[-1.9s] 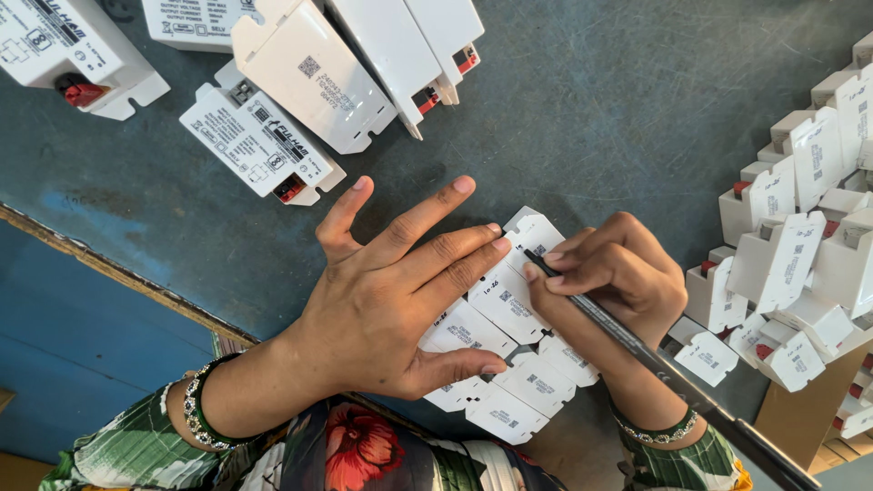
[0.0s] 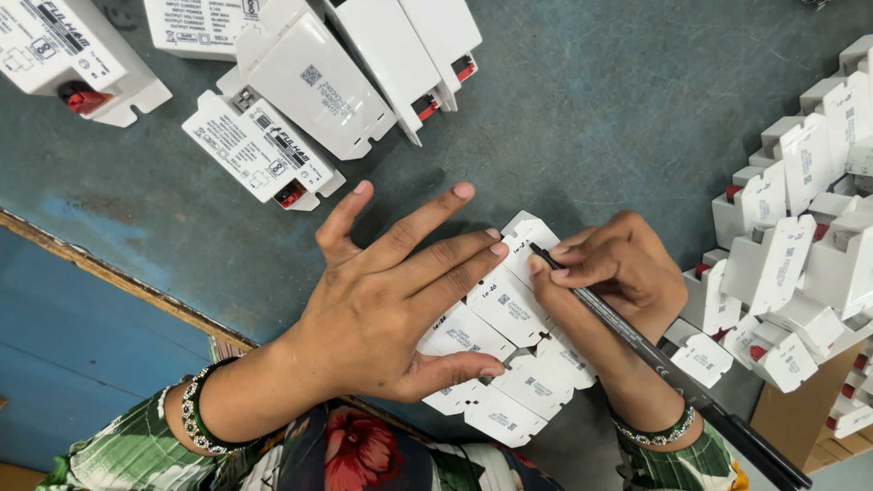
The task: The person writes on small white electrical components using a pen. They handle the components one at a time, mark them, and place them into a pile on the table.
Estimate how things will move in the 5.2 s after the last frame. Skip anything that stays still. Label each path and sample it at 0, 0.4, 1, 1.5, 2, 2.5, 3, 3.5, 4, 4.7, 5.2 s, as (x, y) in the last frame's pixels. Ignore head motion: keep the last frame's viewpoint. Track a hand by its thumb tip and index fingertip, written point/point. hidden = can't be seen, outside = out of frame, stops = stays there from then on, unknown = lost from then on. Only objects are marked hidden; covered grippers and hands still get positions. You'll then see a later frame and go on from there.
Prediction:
black marker pen: (668, 368) (670, 370) (701, 453) (635, 412) (643, 423) (652, 435) (651, 310) (627, 442) (520, 475) (530, 489) (532, 490)
small white electrical component: (539, 248) (539, 248) (539, 248) (663, 150) (797, 68) (797, 68) (797, 68) (797, 68) hidden hidden hidden
small white electrical component: (510, 306) (510, 306) (510, 306) (616, 181) (751, 119) (751, 119) (751, 119) (751, 119) (751, 119) hidden hidden
small white electrical component: (467, 337) (467, 337) (467, 337) (578, 220) (716, 191) stops
small white electrical component: (445, 390) (445, 390) (445, 390) (537, 241) (672, 195) stops
small white electrical component: hidden hidden (609, 306) (609, 306) (617, 299) (585, 332) (568, 301) (576, 341) stops
small white electrical component: (569, 361) (569, 361) (569, 361) (569, 361) (569, 361) (559, 369) (549, 338) (544, 373) stops
small white electrical component: (535, 386) (535, 386) (535, 386) (535, 386) (535, 386) (520, 384) (517, 364) (499, 393) (499, 373) stops
small white electrical component: (503, 417) (503, 417) (503, 417) (503, 417) (503, 417) (493, 419) (491, 392) (464, 420) (456, 403) stops
left hand: (505, 371)/(495, 253) (506, 372)/(496, 254) (431, 386)/(453, 309) (521, 235)/(570, 167) (650, 263)/(705, 204) (531, 355)/(584, 300) (473, 395)/(509, 392) (434, 404)/(458, 384) (444, 398)/(438, 373) (447, 409)/(444, 380) (446, 407)/(443, 378)
right hand: (537, 272)/(564, 282) (537, 273)/(564, 284) (615, 343)/(637, 356) (574, 336)/(589, 344) (622, 267)/(630, 281) (625, 356)/(635, 366) (578, 254)/(596, 257) (548, 351)/(569, 360) (458, 400)/(480, 417) (459, 402)/(486, 419) (462, 402)/(486, 421)

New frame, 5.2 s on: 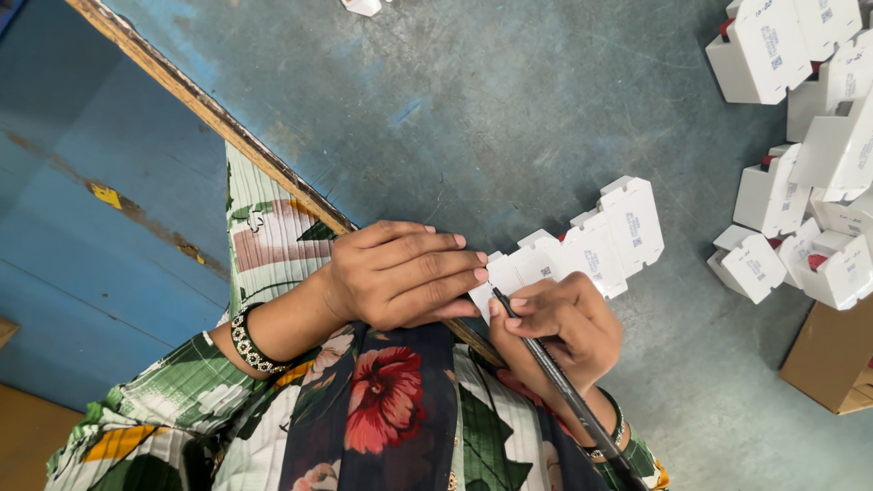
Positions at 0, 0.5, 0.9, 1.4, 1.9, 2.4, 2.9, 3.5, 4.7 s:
black marker pen: (566, 391) (568, 390) (570, 391) (570, 390) (571, 391) (573, 388) (576, 390) (573, 391) (584, 392)

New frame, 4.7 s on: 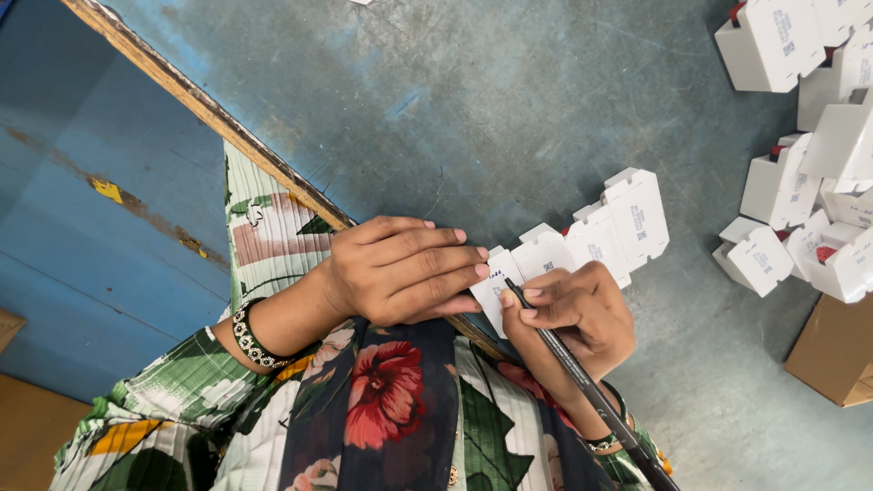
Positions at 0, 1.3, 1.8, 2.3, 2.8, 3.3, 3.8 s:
black marker pen: (588, 386) (599, 364) (598, 363) (599, 364) (603, 363) (612, 366) (604, 366)
small white electrical component: (499, 285) (514, 297) stops
left hand: (483, 298)/(483, 264) (508, 329)/(521, 240) (509, 329)/(521, 239) unknown
right hand: (506, 296)/(533, 316) (522, 287)/(553, 300) (521, 287)/(555, 302) (523, 287)/(554, 302) (525, 284)/(557, 301) (535, 284)/(565, 305) (528, 284)/(555, 300)

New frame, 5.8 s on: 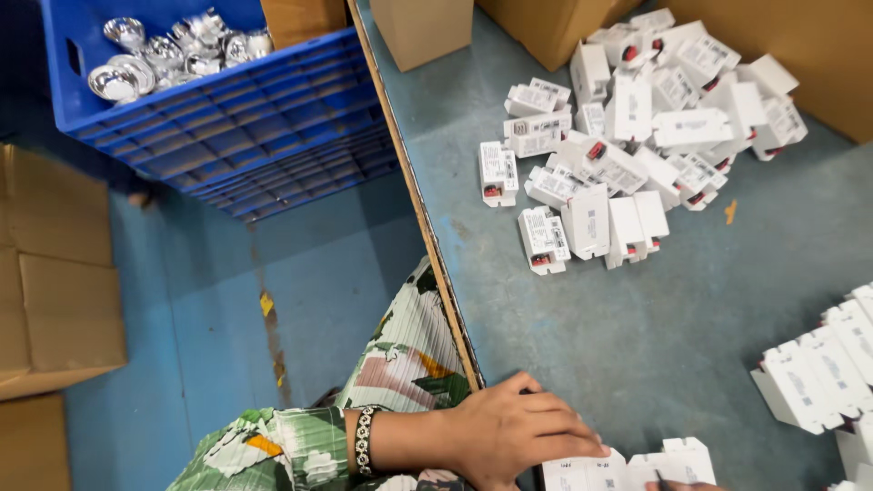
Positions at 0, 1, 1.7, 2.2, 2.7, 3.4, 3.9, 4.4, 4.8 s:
small white electrical component: (690, 464) (690, 464) (800, 381) outside outside outside hidden hidden hidden
small white electrical component: (652, 472) (652, 472) (756, 390) (872, 370) stops
small white electrical component: (607, 475) outside (656, 477) (659, 479) (644, 476) (664, 490) stops
small white electrical component: (566, 477) outside outside (613, 489) (605, 487) outside outside outside outside
left hand: outside/(597, 453) outside/(601, 474) (750, 443)/outside (780, 426)/outside outside/(589, 436) outside/(605, 455) outside/(593, 484) outside/(609, 487) outside/(611, 489)

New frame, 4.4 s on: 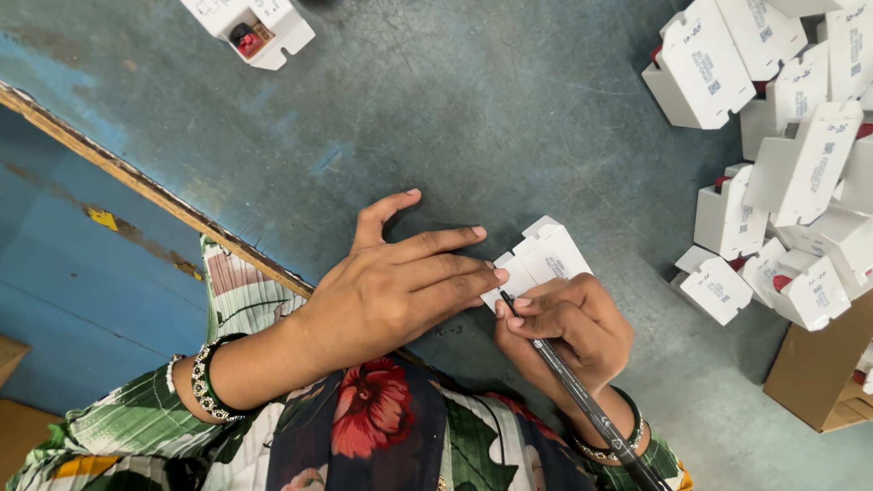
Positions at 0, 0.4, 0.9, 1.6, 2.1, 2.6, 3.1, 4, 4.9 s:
black marker pen: (580, 393) (583, 394) (585, 395) (583, 392) (587, 390) (587, 390) (589, 388) (662, 376) (632, 374)
small white electrical component: (513, 281) (513, 281) (513, 281) (513, 281) (513, 281) (513, 281) (513, 281) (517, 303) (514, 303)
left hand: (474, 305)/(498, 279) (475, 305)/(500, 280) (475, 305)/(498, 282) (473, 306)/(495, 281) (476, 306)/(493, 282) (477, 305)/(494, 282) (477, 306)/(494, 282) (492, 324)/(518, 249) (495, 328)/(516, 255)
right hand: (500, 306)/(525, 325) (501, 309)/(525, 324) (502, 307)/(527, 324) (504, 306)/(529, 322) (507, 304)/(533, 320) (504, 303)/(531, 319) (508, 300)/(534, 317) (552, 279)/(576, 289) (532, 283)/(557, 292)

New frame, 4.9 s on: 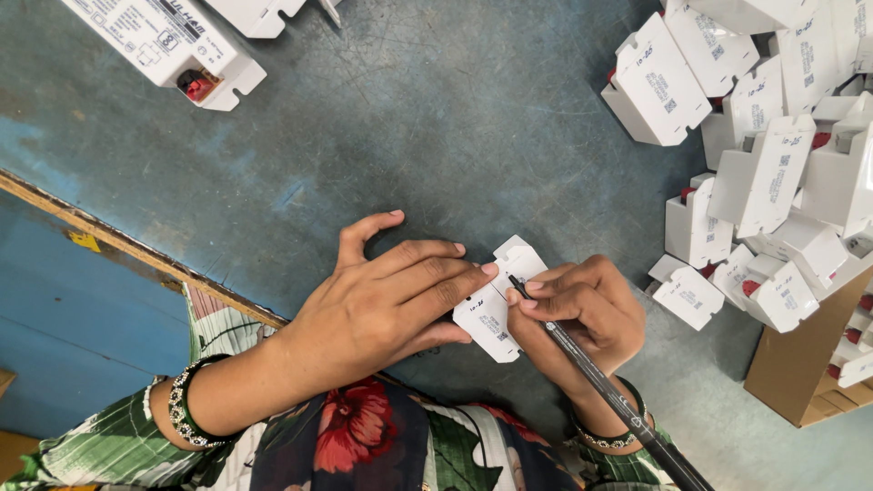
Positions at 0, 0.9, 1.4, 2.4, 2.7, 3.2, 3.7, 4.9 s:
black marker pen: (610, 385) (615, 384) (615, 382) (617, 383) (617, 386) (674, 400) (659, 381) (620, 349)
small white electrical component: (524, 269) (524, 269) (524, 269) (524, 269) (524, 269) (528, 289) (603, 144) outside
small white electrical component: (490, 322) (490, 322) (490, 322) (490, 322) (490, 322) (497, 324) (576, 183) (818, 41)
left hand: (473, 347)/(489, 274) (472, 346)/(488, 275) (472, 346)/(488, 274) (469, 346)/(485, 275) (468, 347)/(484, 274) (450, 352)/(539, 278) (541, 212)/(642, 115) unknown
right hand: (509, 297)/(534, 305) (512, 297)/(536, 306) (515, 294)/(538, 303) (518, 290)/(540, 301) (516, 292)/(540, 304) (602, 312)/(619, 318) (651, 318)/(632, 308) (633, 306)/(589, 272)

